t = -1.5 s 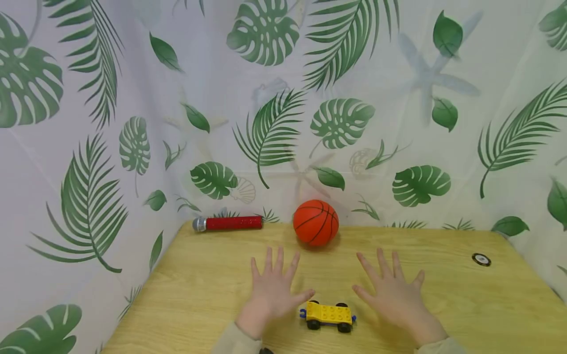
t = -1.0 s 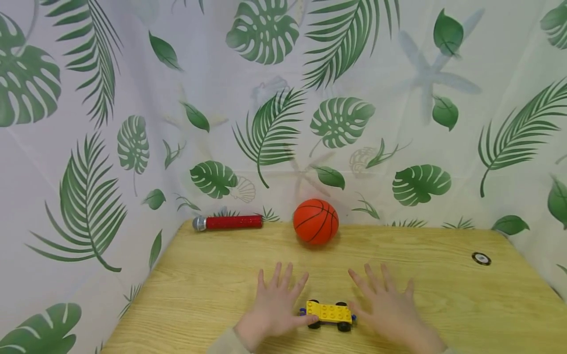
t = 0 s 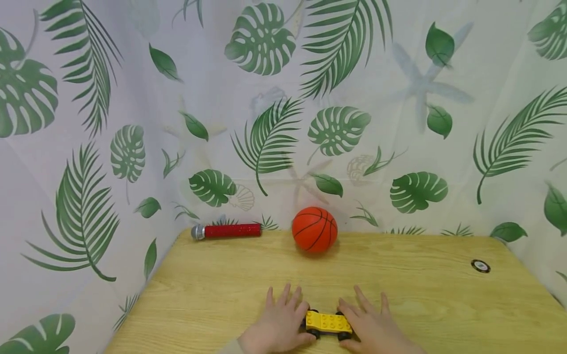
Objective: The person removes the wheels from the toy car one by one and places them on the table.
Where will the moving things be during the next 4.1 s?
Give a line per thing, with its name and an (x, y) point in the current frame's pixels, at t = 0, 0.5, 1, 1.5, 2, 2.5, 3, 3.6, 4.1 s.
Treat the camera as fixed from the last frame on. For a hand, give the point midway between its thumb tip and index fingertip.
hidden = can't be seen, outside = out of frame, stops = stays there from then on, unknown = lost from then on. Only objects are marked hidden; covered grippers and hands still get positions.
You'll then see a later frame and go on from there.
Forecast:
yellow and blue toy car: (328, 323) (330, 314) (331, 294) (333, 277) (330, 263) (331, 260) (328, 258) (325, 260) (322, 262)
black toy wheel: (340, 314) (342, 304) (345, 285) (348, 266) (347, 255) (349, 253) (348, 252) (346, 255) (343, 260)
black toy wheel: (313, 311) (314, 303) (314, 284) (316, 264) (313, 248) (315, 243) stops
left hand: (320, 310) (319, 303) (319, 284) (321, 266) (317, 252) (316, 246) (308, 243) (310, 243) (312, 247)
right hand: (341, 312) (344, 304) (347, 285) (350, 268) (346, 258) (347, 257) (345, 255) (343, 257) (340, 262)

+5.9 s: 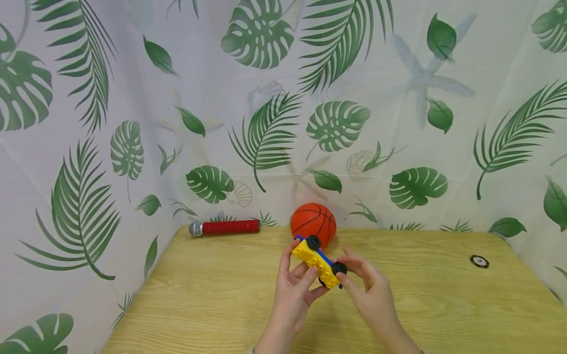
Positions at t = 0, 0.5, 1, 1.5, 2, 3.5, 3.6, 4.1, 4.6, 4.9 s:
yellow and blue toy car: (317, 263) (315, 262) (312, 264) (315, 267) (315, 270) (316, 279) stops
black toy wheel: (339, 268) (335, 272) (331, 279) (333, 282) (333, 286) (330, 296) stops
black toy wheel: (313, 243) (313, 245) (311, 249) (313, 250) (316, 253) (317, 260) stops
left hand: (315, 245) (317, 247) (316, 248) (318, 248) (320, 252) stops
right hand: (342, 258) (335, 261) (331, 267) (333, 273) (333, 279) (331, 289) stops

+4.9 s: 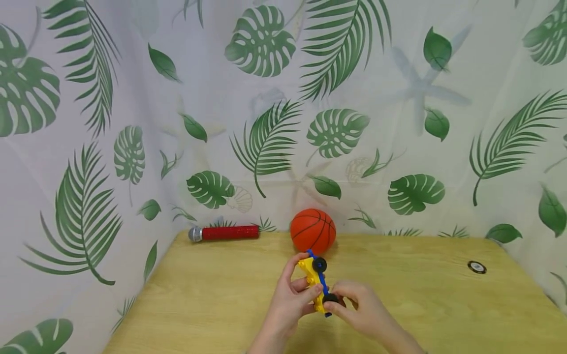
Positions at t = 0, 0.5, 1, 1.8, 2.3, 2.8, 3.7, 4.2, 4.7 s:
yellow and blue toy car: (317, 282) (316, 282) (311, 278) (305, 278) (304, 275) (298, 273) (296, 273) stops
black toy wheel: (330, 300) (333, 298) (336, 291) (345, 287) (339, 285) (333, 285) (343, 292) (342, 299) (341, 302)
black toy wheel: (319, 265) (317, 263) (310, 258) (304, 260) (302, 255) (296, 255) (293, 255) stops
left hand: (321, 259) (317, 258) (313, 255) (307, 255) (305, 251) (300, 251) unknown
right hand: (332, 292) (333, 292) (338, 283) (349, 278) (343, 278) (339, 279) (349, 283) (348, 289) (348, 291)

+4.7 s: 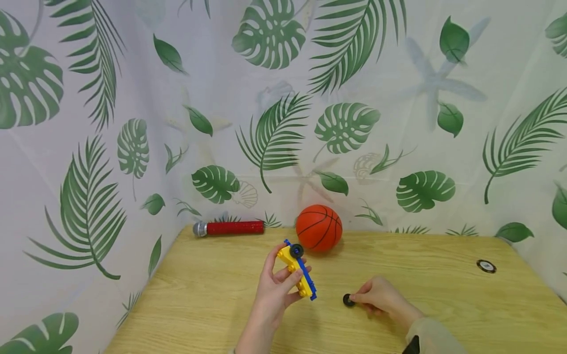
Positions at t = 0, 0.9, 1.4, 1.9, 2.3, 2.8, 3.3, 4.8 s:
yellow and blue toy car: (299, 270) (299, 269) (301, 271) (307, 276) (315, 281) (324, 287) (326, 287) (329, 293)
black toy wheel: (297, 251) (296, 250) (299, 253) (306, 257) (314, 261) (324, 266) (327, 266) (332, 272)
left hand: (300, 247) (301, 248) (304, 250) (309, 254) (317, 257) (327, 262) (329, 263) (333, 268)
right hand: (354, 289) (358, 283) (359, 269) (356, 259) (353, 256) (340, 257) (331, 259) (337, 266)

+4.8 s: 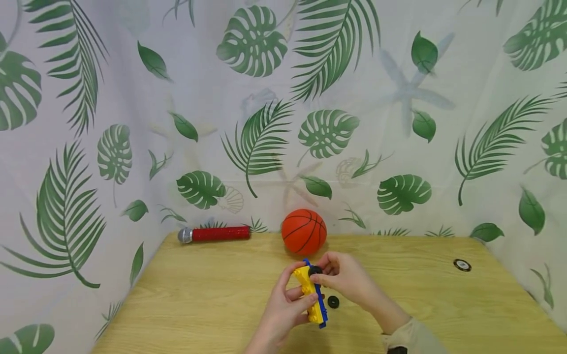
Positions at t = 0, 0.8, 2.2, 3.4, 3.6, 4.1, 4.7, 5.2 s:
yellow and blue toy car: (313, 293) (314, 294) (314, 294) (314, 292) (314, 293) (307, 288) (301, 285) (300, 283)
black toy wheel: (315, 272) (315, 271) (316, 272) (316, 271) (316, 270) (317, 269) (328, 270) (340, 274)
left hand: (316, 268) (317, 268) (317, 269) (316, 267) (316, 267) (309, 262) (304, 261) (301, 259)
right hand: (320, 266) (318, 269) (317, 271) (319, 270) (318, 270) (320, 267) (332, 268) (344, 272)

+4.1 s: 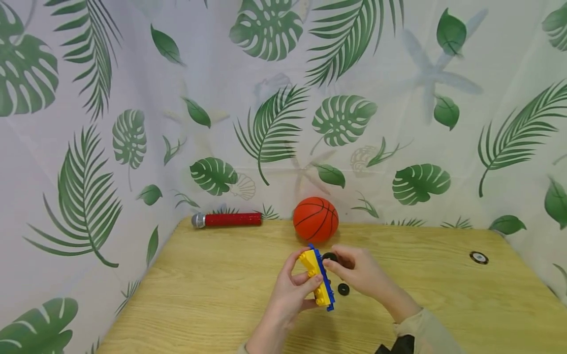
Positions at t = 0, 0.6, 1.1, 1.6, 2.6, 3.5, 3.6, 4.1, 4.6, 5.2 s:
yellow and blue toy car: (319, 277) (313, 274) (312, 273) (312, 272) (309, 272) stops
black toy wheel: (330, 260) (340, 261) (352, 265) (363, 272) (372, 283) (373, 290) stops
left hand: (321, 252) (316, 251) (313, 249) (314, 248) (310, 249) stops
right hand: (332, 257) (345, 258) (357, 263) (367, 267) (375, 275) (376, 283) (375, 283) (378, 283) stops

